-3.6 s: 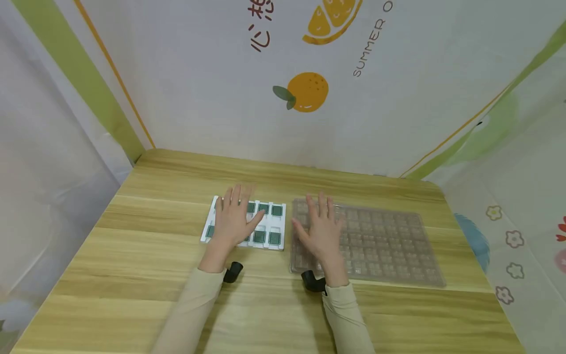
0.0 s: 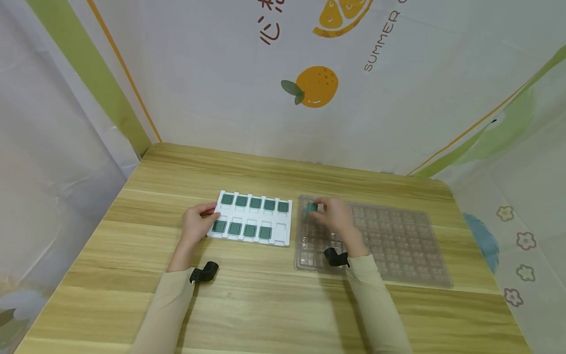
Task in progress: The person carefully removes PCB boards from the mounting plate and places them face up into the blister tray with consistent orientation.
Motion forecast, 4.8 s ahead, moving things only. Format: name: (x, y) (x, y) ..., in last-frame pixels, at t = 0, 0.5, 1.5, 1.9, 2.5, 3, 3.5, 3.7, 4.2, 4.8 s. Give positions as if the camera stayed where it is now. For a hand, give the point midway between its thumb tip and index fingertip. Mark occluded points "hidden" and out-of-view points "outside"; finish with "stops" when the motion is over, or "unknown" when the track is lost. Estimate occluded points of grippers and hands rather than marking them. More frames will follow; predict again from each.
right hand: (307, 209) (305, 202) (305, 202) (305, 202) (299, 205) (287, 213) (270, 226) (265, 230) stops

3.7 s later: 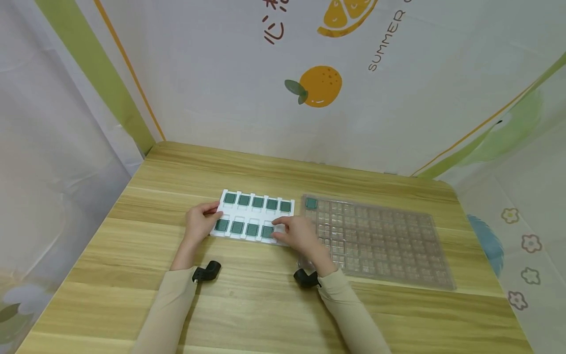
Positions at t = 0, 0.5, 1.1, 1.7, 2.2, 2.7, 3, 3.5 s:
small green square PCB board: (267, 232) (267, 231) (268, 231) (278, 226) (292, 221) (310, 216) (319, 210) (322, 204)
right hand: (267, 230) (264, 233) (265, 232) (274, 227) (289, 223) (306, 217) (315, 212) (320, 205)

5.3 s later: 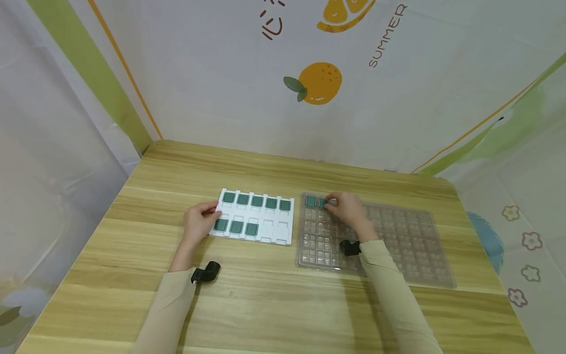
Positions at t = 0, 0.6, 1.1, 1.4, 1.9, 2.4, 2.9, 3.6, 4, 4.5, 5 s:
small green square PCB board: (251, 229) (251, 229) (251, 229) (251, 229) (251, 229) (251, 229) (252, 229) (257, 225) (266, 222) (279, 219) (295, 217)
right hand: (321, 203) (304, 206) (281, 213) (268, 217) (252, 225) (248, 230) (248, 230) (253, 225) (262, 222) (275, 220) (291, 219)

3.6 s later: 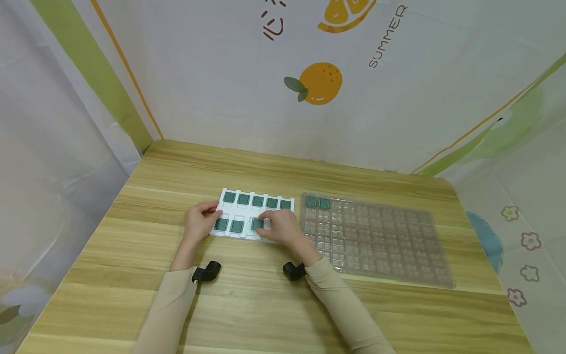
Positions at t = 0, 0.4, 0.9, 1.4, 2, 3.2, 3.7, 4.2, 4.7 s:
small green square PCB board: (257, 224) (267, 221) (280, 219) (295, 217) (312, 216) (337, 205) stops
right hand: (253, 225) (262, 222) (275, 220) (291, 219) (308, 217) (335, 206) (334, 205) (332, 204) (321, 204)

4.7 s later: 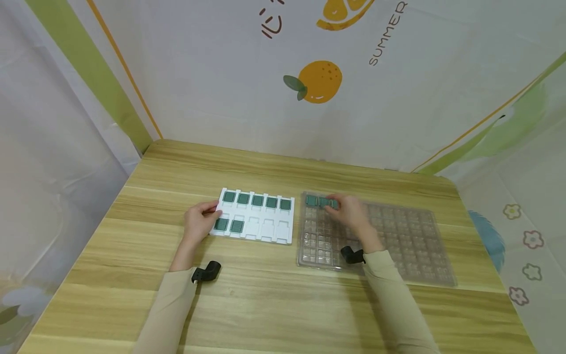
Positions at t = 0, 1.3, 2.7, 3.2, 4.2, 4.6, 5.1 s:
small green square PCB board: (237, 226) (237, 226) (237, 226) (236, 226) (242, 223) (255, 219) (274, 215)
right hand: (321, 203) (277, 215) (234, 226) (232, 227) (238, 224) (251, 220) (270, 216)

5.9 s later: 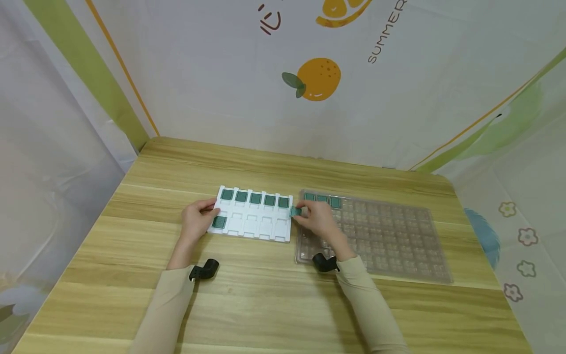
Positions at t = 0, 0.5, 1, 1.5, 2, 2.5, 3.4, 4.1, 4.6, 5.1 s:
small green square PCB board: (296, 211) (307, 211) stops
right hand: (291, 213) (302, 212) (305, 210) (306, 210) (303, 209) (287, 211) (256, 218) (232, 223) (221, 223) (217, 224)

